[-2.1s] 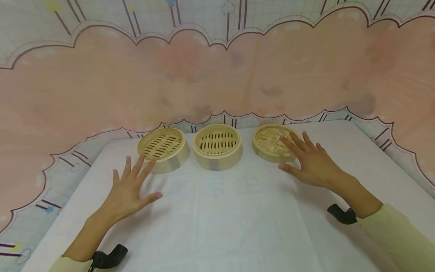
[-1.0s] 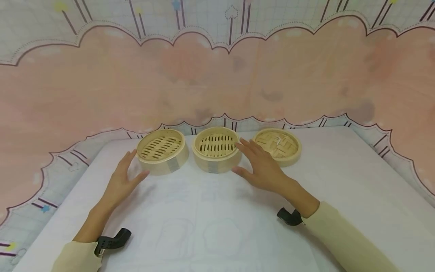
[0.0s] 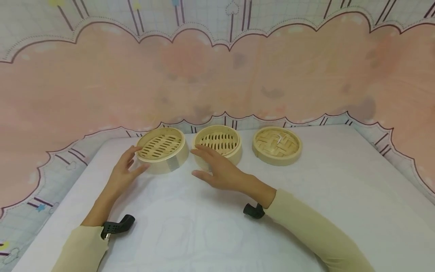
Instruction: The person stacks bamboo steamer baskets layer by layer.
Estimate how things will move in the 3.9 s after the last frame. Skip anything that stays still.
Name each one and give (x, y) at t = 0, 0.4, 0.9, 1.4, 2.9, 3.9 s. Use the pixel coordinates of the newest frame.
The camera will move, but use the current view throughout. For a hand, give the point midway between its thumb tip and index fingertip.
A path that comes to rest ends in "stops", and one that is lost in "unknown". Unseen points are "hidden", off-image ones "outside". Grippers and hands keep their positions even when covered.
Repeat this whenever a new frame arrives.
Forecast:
slotted bamboo steamer basket: (162, 149) (162, 149) (162, 149) (162, 151) (165, 162) (178, 177)
left hand: (141, 156) (142, 158) (143, 159) (140, 160) (136, 171) (146, 186)
right hand: (188, 161) (182, 160) (175, 164) (176, 159) (183, 155) (194, 170)

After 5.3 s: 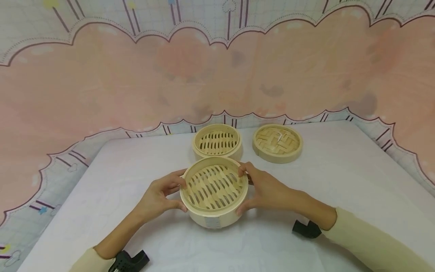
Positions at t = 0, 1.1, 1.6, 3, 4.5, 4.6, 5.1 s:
slotted bamboo steamer basket: (214, 190) (234, 188) (235, 191) (235, 190) (228, 182) stops
left hand: (183, 198) (203, 195) (204, 197) (205, 195) (198, 186) stops
right hand: (234, 194) (257, 190) (258, 193) (260, 183) (247, 172) (245, 164) (235, 134)

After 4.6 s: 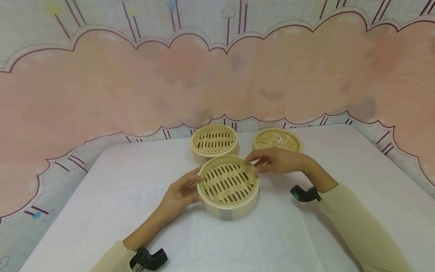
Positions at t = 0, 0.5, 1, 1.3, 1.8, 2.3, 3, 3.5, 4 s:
slotted bamboo steamer basket: (214, 144) (214, 144) (214, 144) (214, 146) (214, 146) (215, 145) (218, 136) stops
right hand: (245, 168) (235, 138) (228, 147) (227, 149) (225, 149) (226, 148) (230, 140) (233, 136) (235, 136)

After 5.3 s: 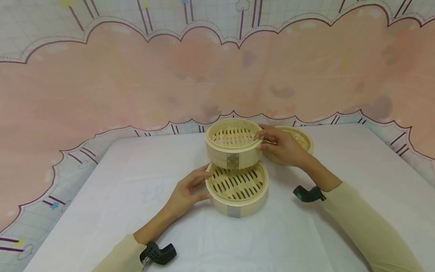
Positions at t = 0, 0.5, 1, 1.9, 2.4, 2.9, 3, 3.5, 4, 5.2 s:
slotted bamboo steamer basket: (234, 141) (235, 145) (237, 150) (238, 155) (238, 158) (237, 163) (238, 163) (237, 167) (238, 170) (238, 171)
left hand: (207, 186) (207, 186) (204, 178) (210, 162) (209, 164) (208, 170) (208, 171) (208, 174) (208, 177) (203, 179)
right hand: (252, 144) (255, 149) (257, 156) (259, 161) (259, 165) (260, 171) (259, 172) (260, 176) (260, 179) (262, 171)

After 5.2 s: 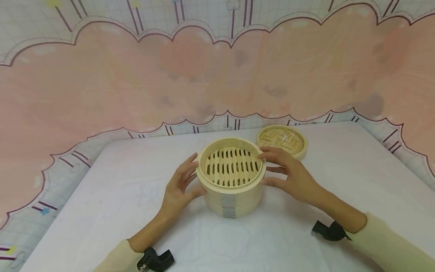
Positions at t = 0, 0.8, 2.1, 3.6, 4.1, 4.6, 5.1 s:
woven bamboo steamer lid: (282, 142) (282, 142) (283, 143) (281, 146) (281, 142) (279, 131) (269, 120)
right hand: (256, 169) (298, 135) (284, 157) (284, 160) (287, 151) (286, 140) (281, 128)

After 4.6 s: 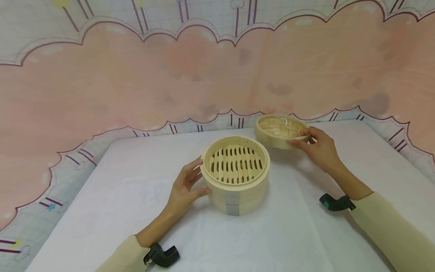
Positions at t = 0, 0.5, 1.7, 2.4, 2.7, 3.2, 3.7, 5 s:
woven bamboo steamer lid: (282, 130) (272, 118) (257, 132) (248, 138) (246, 139) (243, 142) (241, 145) (235, 152)
right hand: (290, 138) (285, 127) (276, 139) (268, 145) (266, 147) (263, 150) (262, 152) (258, 159)

